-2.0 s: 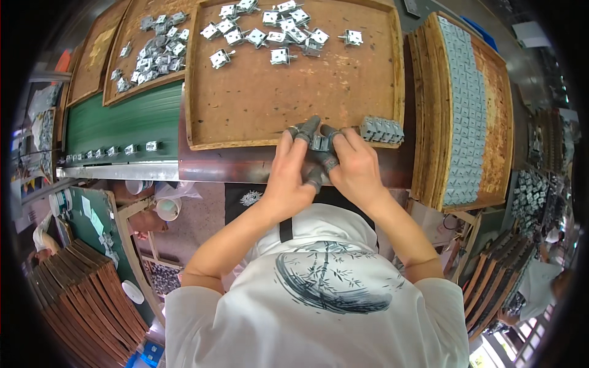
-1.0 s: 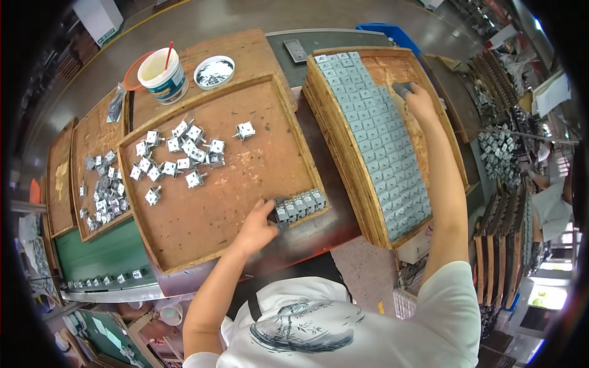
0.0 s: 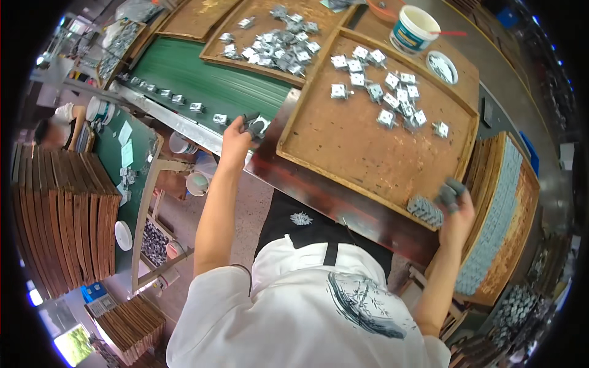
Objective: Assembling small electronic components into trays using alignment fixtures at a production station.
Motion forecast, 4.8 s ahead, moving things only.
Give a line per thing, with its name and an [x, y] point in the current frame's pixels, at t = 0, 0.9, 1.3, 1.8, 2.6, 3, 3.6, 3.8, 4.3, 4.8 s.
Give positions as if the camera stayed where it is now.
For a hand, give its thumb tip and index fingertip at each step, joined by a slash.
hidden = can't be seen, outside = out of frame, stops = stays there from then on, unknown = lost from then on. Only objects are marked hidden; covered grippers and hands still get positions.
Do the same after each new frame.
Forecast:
small silver metal component: [260, 126] [374, 189] [374, 193] [382, 212] [413, 198] stops
small silver metal component: [221, 119] [221, 119] [221, 119] [221, 119] [221, 119] [249, 128] [315, 151] [340, 173] [368, 188] [379, 183]
grey square cover: [447, 195] [388, 197] [381, 198] [385, 214] hidden hidden hidden hidden hidden hidden
grey square cover: hidden hidden hidden hidden hidden [524, 205] [376, 183] [358, 184] [374, 196] [380, 192]
left hand: [256, 127]/[258, 117] [367, 203]/[379, 183] [362, 209]/[381, 170] [376, 220]/[398, 192] [382, 199]/[399, 178] [246, 129]/[237, 122] [309, 160]/[309, 138] [331, 187]/[336, 163] [355, 202]/[367, 181] [364, 196]/[374, 172]
right hand: [447, 190]/[450, 179] [389, 210]/[396, 202] [379, 208]/[390, 200] [382, 226]/[389, 213] [514, 203]/[513, 201] [526, 205]/[526, 198] [373, 191]/[378, 171] [365, 193]/[370, 178] [379, 205]/[387, 198] [381, 204]/[390, 196]

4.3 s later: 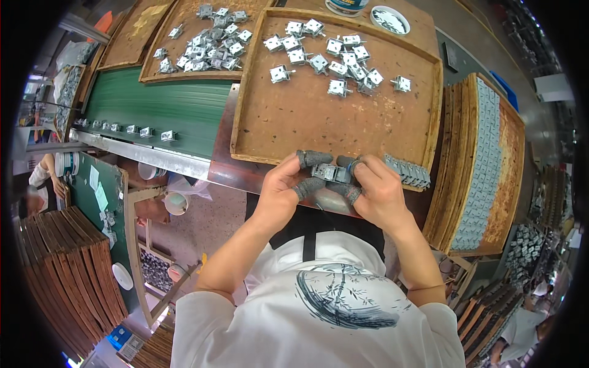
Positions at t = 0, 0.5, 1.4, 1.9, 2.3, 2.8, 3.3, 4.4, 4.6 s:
small silver metal component: [324, 172] [330, 164] [348, 168] [354, 186] [356, 196] [353, 188] [350, 174] [352, 178] [356, 189]
grey square cover: [341, 175] [346, 168] [356, 171] [359, 189] [366, 201] [366, 194] [371, 189] [361, 185] [365, 192]
left hand: [321, 186]/[328, 161] [329, 177]/[334, 148] [333, 194]/[346, 150] [353, 203]/[370, 162] [370, 218]/[374, 179] [364, 206]/[368, 175] [351, 188]/[358, 169] [351, 193]/[365, 158] [356, 204]/[372, 172]
right hand: [349, 183]/[354, 174] [351, 180]/[359, 170] [357, 183]/[362, 170] [349, 201]/[362, 193] [361, 213]/[364, 199] [359, 204]/[376, 189] [372, 201]/[380, 187] [357, 191]/[362, 176] [362, 201]/[370, 189]

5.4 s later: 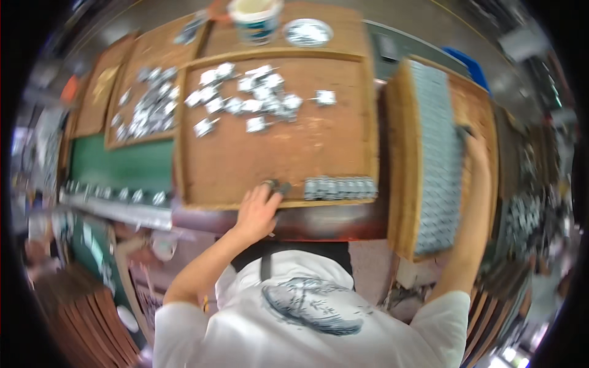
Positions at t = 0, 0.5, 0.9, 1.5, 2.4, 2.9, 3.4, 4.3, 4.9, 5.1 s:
small silver metal component: [159, 198] [159, 198] [159, 193] [256, 221] [286, 212] [307, 217] [287, 189] [295, 189] stops
small silver metal component: [256, 124] [256, 124] [256, 124] [256, 124] [256, 124] [256, 124] [256, 124] [266, 134] [255, 148] [263, 171]
grey square cover: hidden [461, 141] [348, 183] [278, 217] [293, 211] [308, 220] hidden hidden hidden hidden
grey square cover: hidden hidden hidden hidden hidden hidden hidden hidden [378, 174] [366, 186]
left hand: [274, 212]/[280, 189] [211, 190]/[203, 182] [164, 193]/[159, 188] [263, 229]/[265, 206] [286, 223]/[286, 187] [302, 220]/[309, 189] [268, 195]/[288, 177] [274, 137]/[264, 124] [271, 148]/[260, 136] [278, 172]/[274, 158]
right hand: [456, 126]/[454, 128] [466, 138]/[464, 129] [348, 180]/[349, 163] [287, 226]/[290, 214] [297, 222]/[302, 204] [320, 226]/[328, 211] [466, 142]/[464, 144] [431, 145]/[427, 135] [374, 168]/[372, 157] [363, 183]/[365, 166]

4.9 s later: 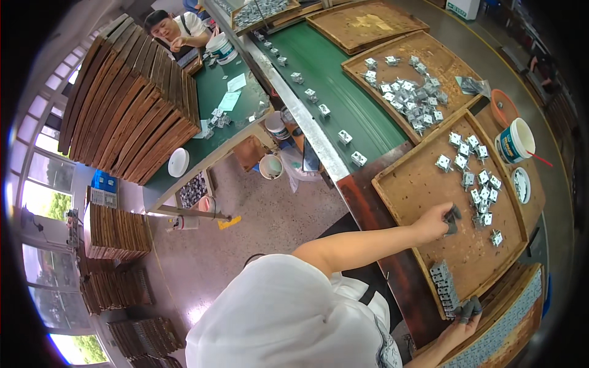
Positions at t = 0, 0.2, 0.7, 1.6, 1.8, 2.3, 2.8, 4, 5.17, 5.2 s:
small silver metal component: [451, 219] [450, 240] [453, 264] [444, 274] [445, 278] [434, 249] [439, 261] stops
small silver metal component: [359, 159] [359, 159] [359, 159] [359, 159] [359, 159] [359, 159] [359, 159] [415, 236] [416, 276] [415, 278]
grey square cover: [467, 311] [456, 310] [439, 276] [435, 275] [435, 278] hidden hidden hidden hidden hidden
grey square cover: hidden hidden hidden hidden hidden hidden hidden [438, 260] [421, 281] [420, 283]
left hand: [453, 229]/[454, 214] [449, 249]/[455, 239] [432, 265]/[447, 254] [416, 275]/[450, 260] [420, 282]/[451, 269] [418, 250]/[437, 241] [419, 248]/[437, 238] [409, 244]/[423, 228] [411, 287]/[440, 266] [410, 287]/[439, 269]
right hand: [470, 306]/[475, 299] [459, 307]/[468, 299] [433, 284]/[448, 276] [429, 284]/[438, 280] [426, 283]/[436, 277] [484, 340]/[484, 337] [495, 347]/[495, 346] [432, 266]/[445, 253] [412, 283]/[425, 280] [414, 285]/[426, 283]

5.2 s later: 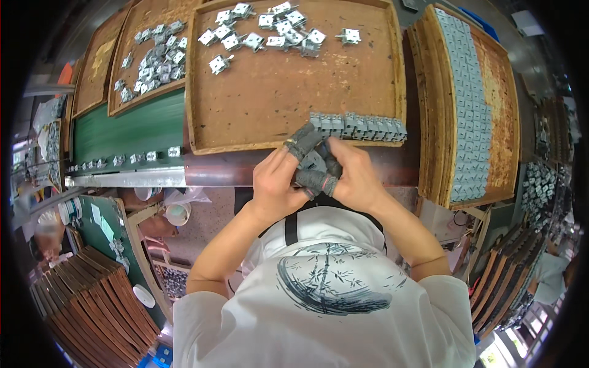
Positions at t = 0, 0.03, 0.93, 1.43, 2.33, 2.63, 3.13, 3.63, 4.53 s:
small silver metal component: [311, 162] [314, 163] [305, 124] stops
small silver metal component: [175, 152] [175, 152] [175, 152] [170, 145] [263, 153] [271, 151] [292, 142] [322, 156] [292, 131]
grey square cover: hidden hidden hidden [399, 120] [298, 146] [301, 148] [306, 142] [323, 159] hidden
left hand: [318, 177]/[310, 135] [318, 177]/[313, 136] [242, 133]/[238, 117] [182, 144]/[176, 137] [278, 161]/[277, 136] [284, 162]/[284, 137] [294, 156]/[298, 135] [323, 171]/[320, 139] [270, 135]/[273, 111]
right hand: [309, 177]/[321, 156] [313, 175]/[326, 156] [501, 109]/[501, 113] [395, 112]/[394, 98] [309, 156]/[311, 140] [305, 160]/[314, 143] [314, 152]/[316, 139] [319, 168]/[324, 149] [492, 114]/[488, 117]

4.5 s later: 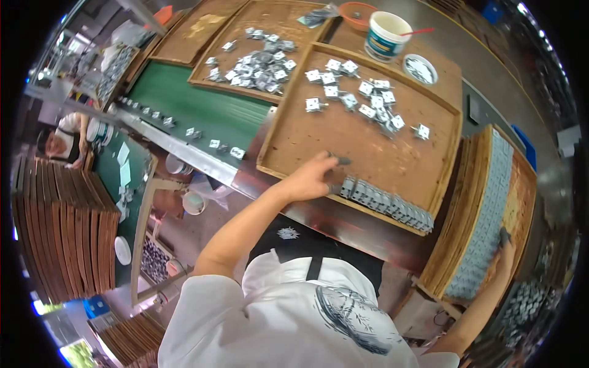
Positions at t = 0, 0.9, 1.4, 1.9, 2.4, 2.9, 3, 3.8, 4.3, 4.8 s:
small silver metal component: [348, 187] [333, 178] [333, 178] [333, 178] [333, 180] [333, 181] [338, 183] [371, 193] stops
small silver metal component: [237, 153] [303, 177] [327, 197] [327, 219] [278, 182] [302, 160] [310, 163] [342, 180] [355, 189] [354, 192]
grey square cover: hidden [339, 193] [340, 202] [329, 222] hidden hidden hidden hidden hidden hidden
left hand: [325, 182]/[336, 164] [302, 188]/[305, 166] [324, 212]/[332, 186] [324, 235]/[330, 200] [283, 193]/[280, 163] [305, 175]/[308, 153] [305, 175]/[313, 156] [344, 192]/[355, 168] [354, 199]/[365, 181] [350, 199]/[365, 181]
right hand: [504, 229]/[500, 231] [334, 203]/[342, 184] [344, 211]/[350, 204] [320, 227]/[336, 215] [329, 189]/[332, 174] [348, 188]/[346, 178] [355, 190]/[351, 178] [403, 203]/[405, 189] [386, 218]/[394, 197] [384, 222]/[390, 201]

